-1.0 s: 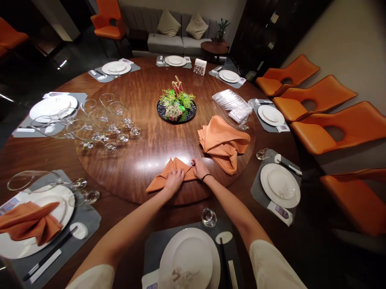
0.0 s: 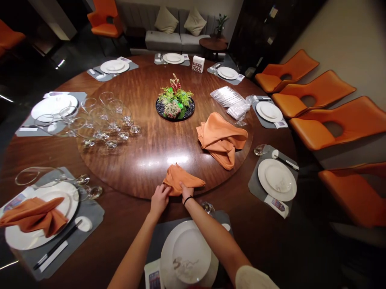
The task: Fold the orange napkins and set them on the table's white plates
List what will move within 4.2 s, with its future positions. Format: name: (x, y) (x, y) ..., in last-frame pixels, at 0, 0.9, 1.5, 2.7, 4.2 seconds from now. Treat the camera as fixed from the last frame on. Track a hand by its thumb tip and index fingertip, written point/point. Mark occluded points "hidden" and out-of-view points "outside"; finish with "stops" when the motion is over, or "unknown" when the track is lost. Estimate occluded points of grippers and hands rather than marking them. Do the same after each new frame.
orange cloth napkin: (180, 178) (172, 175) (171, 177) (171, 180) (170, 184)
left hand: (166, 194)/(170, 189) (171, 193)/(174, 191) (167, 186)/(168, 186) (167, 180)/(165, 182) (168, 189)/(164, 190)
right hand: (182, 182)/(184, 179) (172, 186)/(172, 185) (175, 183)/(172, 182) (173, 186)/(171, 182) (176, 189)/(174, 184)

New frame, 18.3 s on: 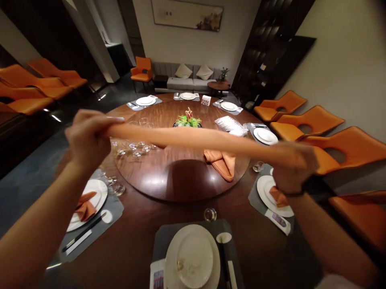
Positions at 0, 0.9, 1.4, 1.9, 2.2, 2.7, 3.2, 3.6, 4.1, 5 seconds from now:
orange cloth napkin: (196, 140) (177, 170) (178, 173) (180, 175) (181, 174) (181, 174) (179, 174) (181, 175) (183, 175) (184, 172)
pile of orange napkins: (221, 162) (221, 162) (221, 155) stops
left hand: (112, 129)/(119, 121) (139, 195)/(138, 196) unknown

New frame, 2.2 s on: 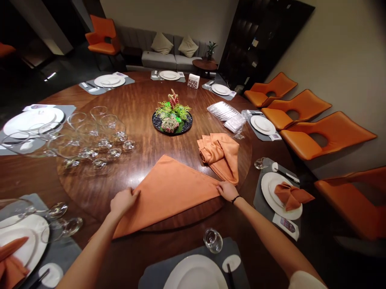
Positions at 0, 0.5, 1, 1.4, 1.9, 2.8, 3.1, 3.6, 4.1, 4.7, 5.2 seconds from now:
orange cloth napkin: (169, 190) (168, 190) (165, 192) (169, 191) (173, 192) (173, 187) (172, 187) (172, 187) (173, 186) (173, 185) (180, 193)
left hand: (138, 189)/(133, 195) (139, 185)/(137, 190) (170, 219)/(170, 215) (106, 234)/(117, 226) (101, 224)/(101, 220) (142, 215)/(149, 207) (140, 218)/(144, 210) (146, 216)/(151, 206) (129, 214)/(135, 209) (145, 209)/(152, 204) (128, 245)/(127, 246)
right hand: (218, 186)/(219, 188) (219, 185)/(219, 190) (188, 214)/(184, 208) (225, 189)/(218, 190) (231, 187)/(227, 185) (236, 186)/(230, 183) (232, 177)/(227, 177) (204, 198)/(199, 187) (214, 188)/(207, 184) (201, 193)/(194, 192) (227, 157)/(222, 157)

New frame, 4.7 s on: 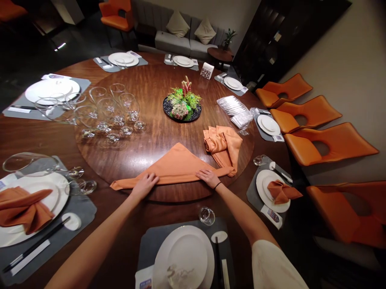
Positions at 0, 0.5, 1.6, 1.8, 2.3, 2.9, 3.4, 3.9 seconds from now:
orange cloth napkin: (178, 167) (186, 172) (184, 162) stops
left hand: (152, 182)/(158, 180) (139, 206)/(138, 206) (162, 173)/(162, 174) (160, 181)/(161, 176) (158, 189)/(164, 188) (161, 187)/(161, 186) (160, 192)/(160, 189) (161, 186)/(160, 189)
right hand: (202, 177)/(196, 176) (231, 147)/(226, 147) (166, 190)/(164, 187) (163, 193)/(163, 190) (164, 192)/(165, 189) (165, 194)/(164, 189) (166, 190)/(166, 190) (167, 191)/(169, 191)

